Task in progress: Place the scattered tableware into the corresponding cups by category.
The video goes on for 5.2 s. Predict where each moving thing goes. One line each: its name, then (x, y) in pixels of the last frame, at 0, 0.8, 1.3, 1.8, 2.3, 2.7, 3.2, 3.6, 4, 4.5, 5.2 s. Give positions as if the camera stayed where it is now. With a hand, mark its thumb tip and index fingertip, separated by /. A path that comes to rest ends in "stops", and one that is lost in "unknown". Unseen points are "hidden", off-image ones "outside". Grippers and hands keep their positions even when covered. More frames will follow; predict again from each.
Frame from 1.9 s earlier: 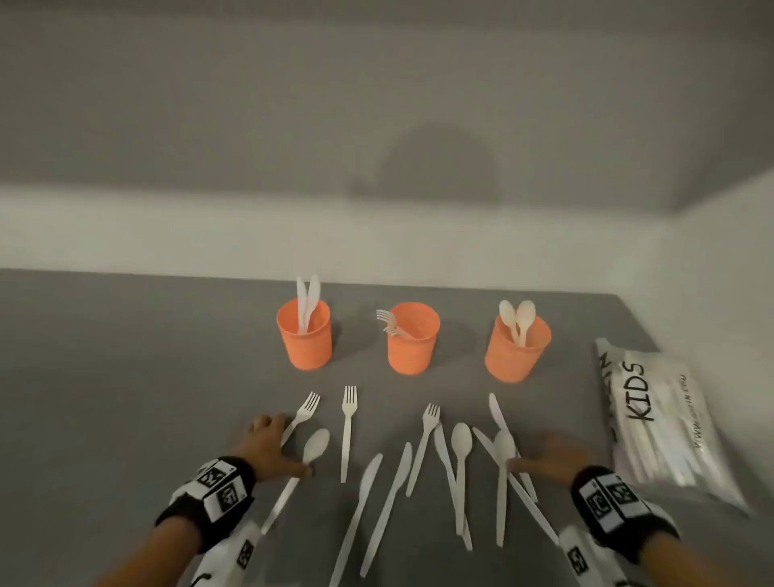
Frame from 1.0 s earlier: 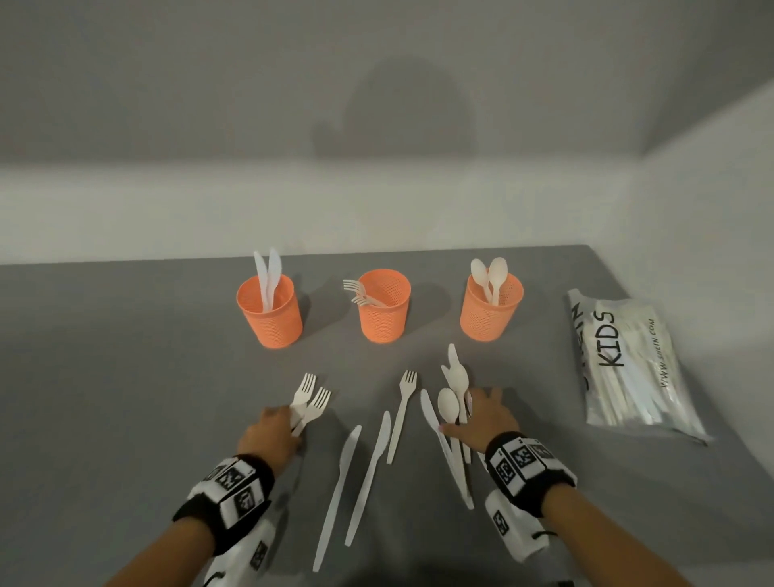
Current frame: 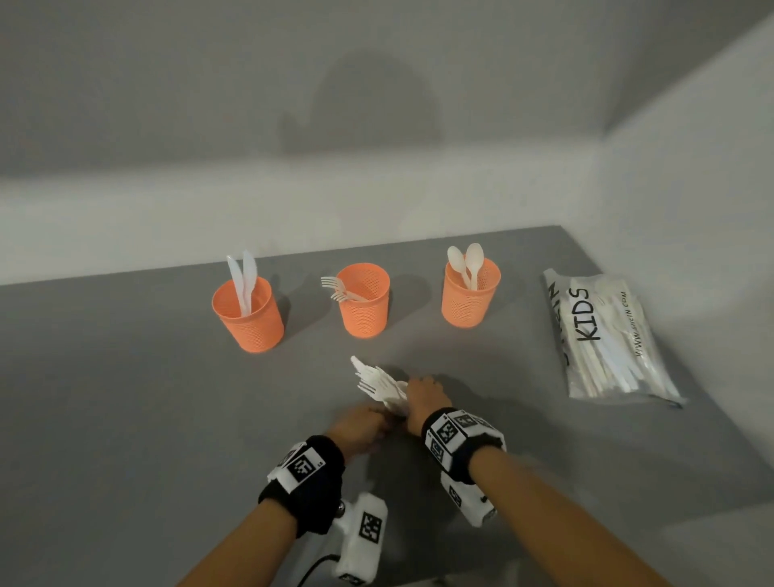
bunch of white plastic cutlery: (387, 390) (386, 353) (408, 306) (410, 311) (402, 314) (397, 329) (382, 341) (390, 342) (391, 353) (388, 356) (379, 352)
bunch of white plastic knives: hidden hidden hidden hidden hidden hidden hidden (309, 301) (324, 319) (284, 308) (317, 313)
left hand: (388, 430)/(403, 426) (357, 425)/(366, 428) (375, 362)/(412, 378) (392, 353)/(411, 359) (388, 334)/(414, 367) (360, 286)/(364, 293) (339, 274)/(347, 284) (283, 247)/(305, 256) (360, 284)/(353, 294) (273, 270)/(283, 280) (348, 285)/(349, 293)
right hand: (412, 422)/(415, 386) (399, 384)/(399, 356) (382, 317)/(379, 322) (381, 323)/(388, 316) (370, 335)/(376, 322) (370, 343)/(371, 334) (359, 347)/(351, 335) (362, 346)/(358, 343) (367, 352)/(352, 351) (369, 358)/(349, 354) (356, 351)/(336, 348)

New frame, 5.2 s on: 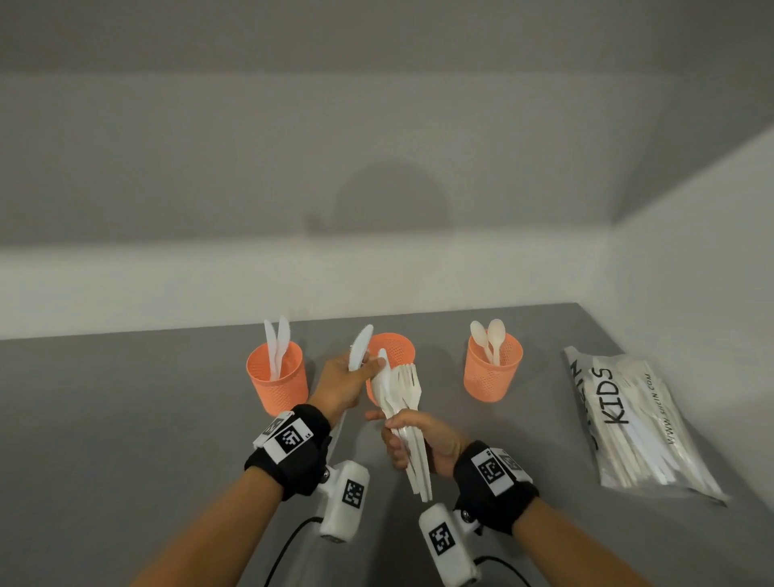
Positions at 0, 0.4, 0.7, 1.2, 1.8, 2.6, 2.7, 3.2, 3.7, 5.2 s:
bunch of white plastic cutlery: (406, 424) (402, 418) (401, 413) (398, 409) (405, 396) (404, 410) (412, 414) (423, 422) (424, 428) (525, 321)
bunch of white plastic knives: (347, 381) (341, 379) (330, 374) (306, 371) (266, 329) (269, 351) stops
bunch of white plastic forks: hidden hidden hidden hidden hidden hidden hidden (393, 396) (402, 391) (358, 349)
left hand: (379, 356)/(378, 362) (368, 346)/(367, 353) (341, 338)/(347, 347) (303, 331)/(314, 339) (278, 295)/(279, 320) (389, 376)/(375, 361) (399, 383)/(388, 373) (383, 377)/(380, 383) (428, 391)/(421, 382) (368, 310)/(376, 330)
right hand: (385, 422)/(364, 418) (377, 400)/(373, 404) (379, 395)/(371, 402) (375, 393)/(373, 399) (384, 376)/(382, 389) (383, 399)/(378, 405) (395, 411)/(383, 409) (403, 410)/(394, 410) (410, 419)/(393, 415) (512, 313)/(509, 337)

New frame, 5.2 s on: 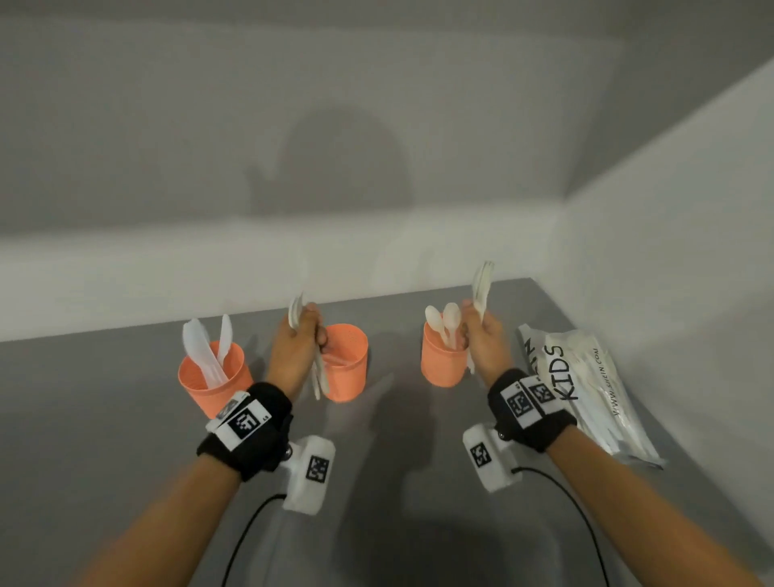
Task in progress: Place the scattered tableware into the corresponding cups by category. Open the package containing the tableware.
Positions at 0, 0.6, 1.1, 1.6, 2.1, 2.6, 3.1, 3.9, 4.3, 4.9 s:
bunch of white plastic cutlery: (478, 309) (450, 316) (452, 322) stops
bunch of white plastic forks: (306, 345) (323, 335) (327, 323) (329, 337) stops
clear zip bag of cutlery: (587, 393) (587, 393) (587, 393) hidden hidden hidden hidden hidden hidden (372, 401)
left hand: (310, 305)/(320, 328) (338, 308)/(338, 307) (368, 320)/(376, 321) unknown
right hand: (464, 300)/(462, 326) (441, 313)/(443, 305) (469, 308)/(457, 300) unknown

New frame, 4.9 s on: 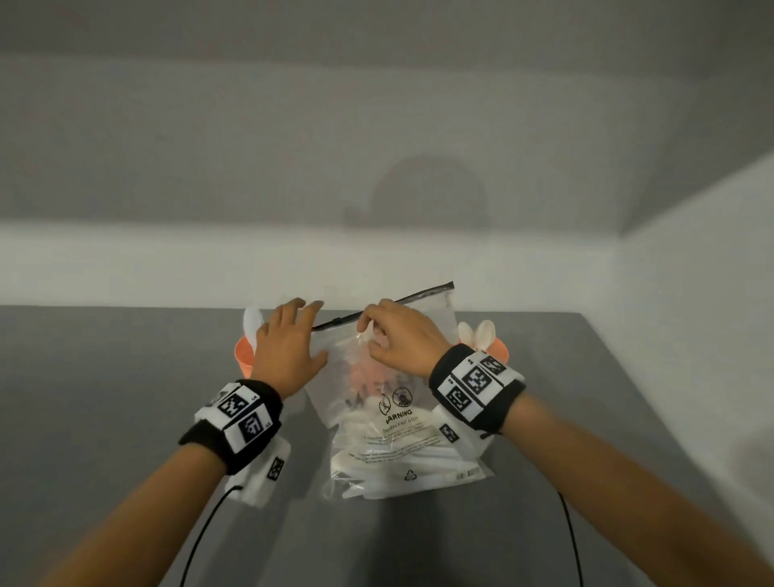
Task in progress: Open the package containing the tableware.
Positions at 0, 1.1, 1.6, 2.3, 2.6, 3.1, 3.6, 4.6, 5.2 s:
clear zip bag of cutlery: (397, 405) (395, 411) (397, 418) (404, 436) (412, 441) (418, 449) (426, 454) (414, 469) (416, 483)
left hand: (327, 351)/(316, 302) (333, 336)/(334, 340) (368, 340)/(337, 363) (339, 372)/(348, 383) (364, 369)/(378, 368) (356, 379)/(371, 388) (395, 427)/(389, 414) (350, 414)/(381, 436) (377, 443)/(369, 459)
right hand: (370, 340)/(359, 325) (479, 324)/(474, 313) (458, 338)/(458, 338) (446, 369)/(455, 374) (451, 407)/(448, 418) (501, 367)/(494, 386) (475, 438)/(469, 427) (474, 435)/(474, 456) (451, 441)/(482, 473)

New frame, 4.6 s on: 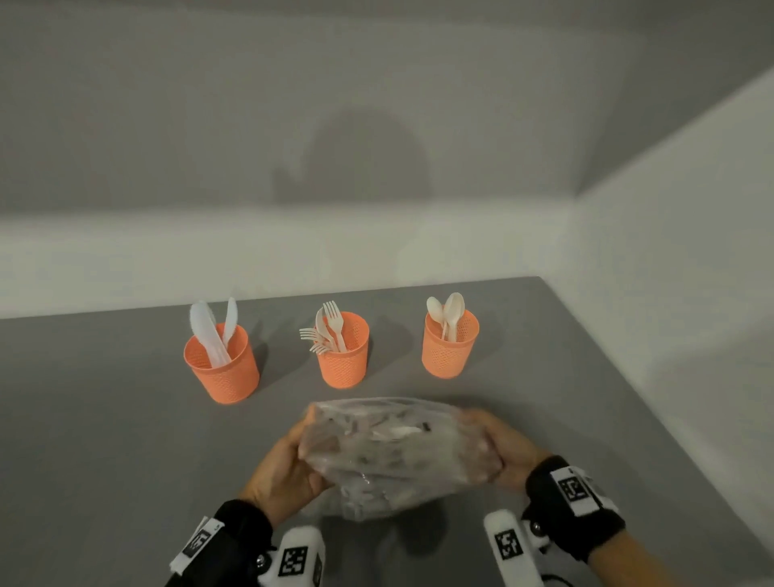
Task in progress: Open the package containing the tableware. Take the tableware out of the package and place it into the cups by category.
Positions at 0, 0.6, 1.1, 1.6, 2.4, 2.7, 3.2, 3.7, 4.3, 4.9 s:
clear zip bag of cutlery: (397, 455) (399, 468) (400, 450) (396, 461) (399, 447) (395, 453) (395, 456) (407, 458) (536, 431) (564, 428)
left hand: (324, 409)/(360, 427) (356, 434)/(349, 451) (354, 389)/(363, 406) (353, 440)/(325, 458) (327, 439)/(338, 439) (312, 444)/(321, 446) (344, 468)/(360, 443) (342, 409)/(365, 409) (481, 367)/(505, 373) (524, 397)/(539, 366)
right hand: (454, 412)/(457, 434) (432, 421)/(465, 449) (452, 375)/(429, 410) (440, 437)/(455, 481) (468, 438)/(447, 439) (458, 424)/(441, 439) (442, 446)/(424, 440) (465, 438)/(430, 419) (625, 443)/(590, 408) (562, 418)/(566, 400)

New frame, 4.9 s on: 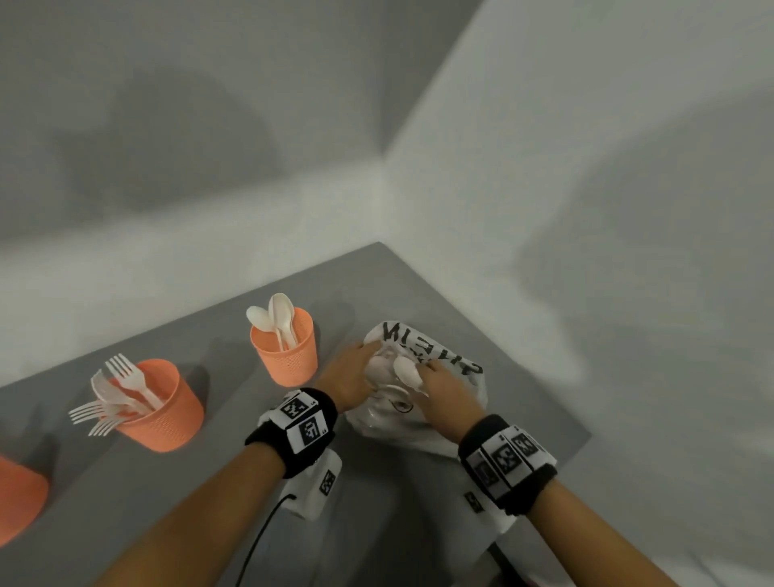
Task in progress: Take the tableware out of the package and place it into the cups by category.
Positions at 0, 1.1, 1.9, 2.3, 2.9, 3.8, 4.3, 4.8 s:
clear zip bag of cutlery: (421, 390) (451, 384) (447, 380) (443, 382) (450, 370) stops
handful of mixed white cutlery: hidden (433, 363) (434, 355) (434, 350) (272, 365) (65, 458) (74, 514) (121, 454)
left hand: (372, 380)/(381, 341) (387, 370)/(411, 353) (388, 369)/(396, 349) (385, 368)/(393, 350) (224, 428)/(265, 435) (88, 483)/(113, 495) (92, 470)/(119, 443) (61, 415)/(97, 418)
right hand: (408, 388)/(411, 367) (424, 393)/(452, 347) (424, 385)/(432, 365) (435, 374)/(438, 359) (240, 356)/(249, 348) (3, 531)/(6, 519) (48, 570)/(37, 572) (116, 488)/(100, 493)

